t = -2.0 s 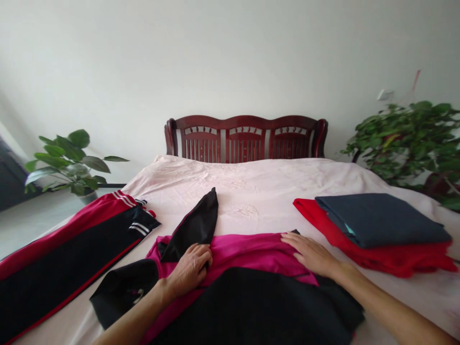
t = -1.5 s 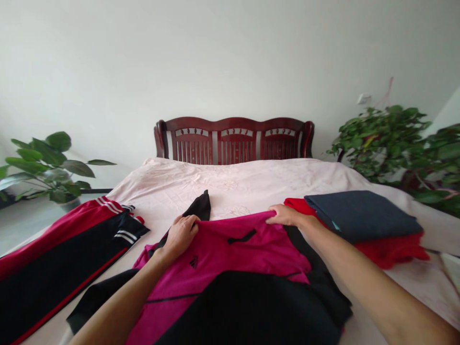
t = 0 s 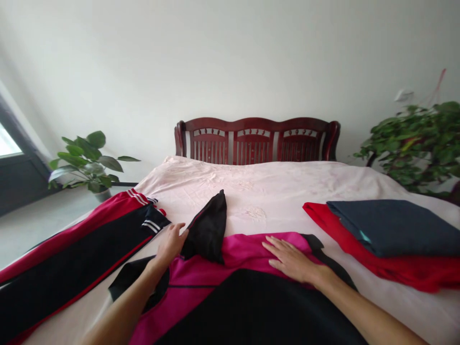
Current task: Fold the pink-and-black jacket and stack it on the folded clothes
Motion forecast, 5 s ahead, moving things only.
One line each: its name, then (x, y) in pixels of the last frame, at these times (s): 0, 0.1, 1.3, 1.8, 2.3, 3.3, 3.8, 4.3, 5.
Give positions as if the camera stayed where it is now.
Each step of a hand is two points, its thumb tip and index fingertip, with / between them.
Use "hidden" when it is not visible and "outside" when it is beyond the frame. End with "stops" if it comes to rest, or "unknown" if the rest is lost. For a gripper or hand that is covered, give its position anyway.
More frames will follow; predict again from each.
pink-and-black jacket: (234, 286) (234, 285) (233, 280) (238, 295) (231, 293) (233, 295) (237, 290) (241, 300) (242, 295)
right hand: (270, 264)/(262, 245) (270, 263)/(262, 244) (214, 214)/(213, 218) (258, 241)/(257, 245) (258, 216)/(256, 217) (287, 236)/(289, 236) (298, 236)/(301, 240) (311, 249)/(317, 247) (309, 233)/(312, 235)

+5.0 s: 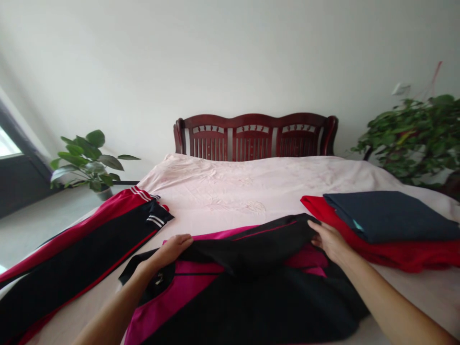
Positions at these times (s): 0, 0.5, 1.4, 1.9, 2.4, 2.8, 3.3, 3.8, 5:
pink-and-black jacket: (244, 280) (245, 282) (244, 288) stops
left hand: (195, 239)/(190, 249) (211, 255)/(216, 247) (181, 251)/(180, 246) (181, 239)/(176, 249) (220, 272)/(226, 260) (220, 255)/(223, 253) (208, 259)/(209, 245) (185, 252)/(184, 250) (190, 251)/(192, 237)
right hand: (306, 223)/(308, 225) (308, 223)/(310, 219) (249, 262)/(241, 246) (241, 273)/(226, 268) (251, 277)/(244, 270) (241, 265)/(244, 254) (252, 261)/(238, 254) (243, 267)/(234, 257) (236, 294)/(228, 266)

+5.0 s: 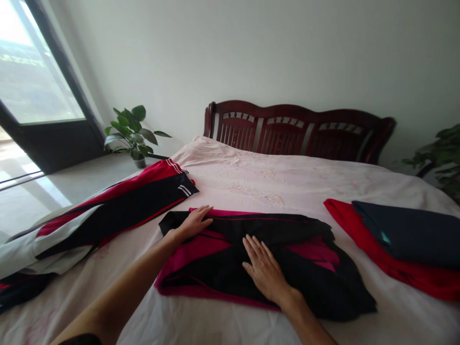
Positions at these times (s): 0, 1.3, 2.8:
left hand: (212, 219)/(214, 210) (182, 252)/(186, 247) (204, 262)/(211, 250)
right hand: (245, 262)/(243, 239) (246, 262)/(246, 239) (269, 271)/(265, 249)

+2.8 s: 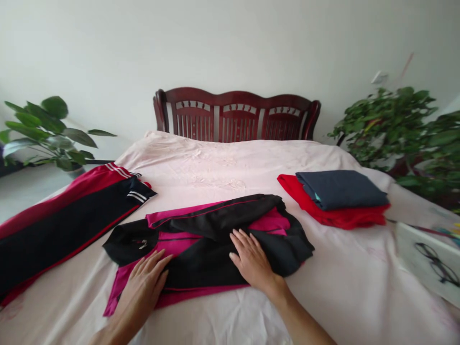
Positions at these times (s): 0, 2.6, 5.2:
pink-and-black jacket: (212, 249) (202, 247) (196, 243)
left hand: (169, 269)/(176, 253) (180, 212)/(188, 213) (199, 247)/(196, 231)
right hand: (235, 254)/(230, 235) (196, 222)/(194, 213) unknown

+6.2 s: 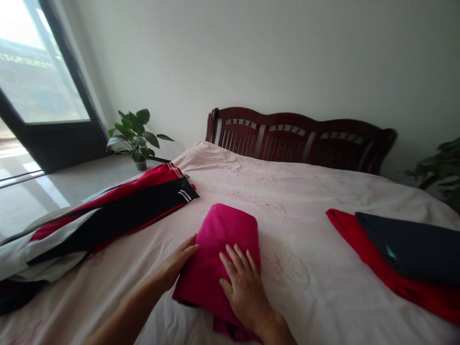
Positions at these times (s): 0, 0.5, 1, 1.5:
pink-and-black jacket: (223, 264) (236, 277) (241, 275) (244, 276)
left hand: (201, 243)/(204, 234) (212, 275)/(204, 255) (229, 298)/(230, 296) unknown
right hand: (225, 277)/(220, 251) (236, 283)/(232, 256) (293, 304)/(285, 289) (295, 290)/(298, 269)

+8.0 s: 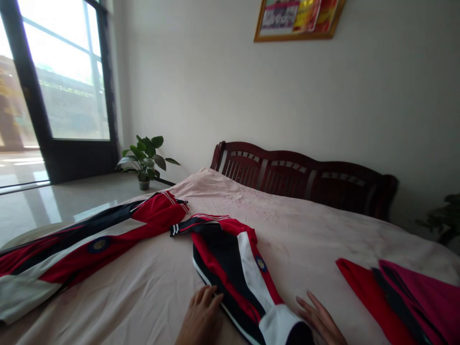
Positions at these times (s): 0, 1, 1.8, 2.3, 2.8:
red, white and navy track jacket: (234, 273) (165, 281) (265, 254) (273, 336) (286, 339)
left hand: (212, 324)/(223, 296) (146, 275)/(145, 271) unknown
right hand: (306, 307)/(301, 287) (236, 261)/(233, 242) (318, 198)/(316, 190) outside (247, 301)/(238, 299)

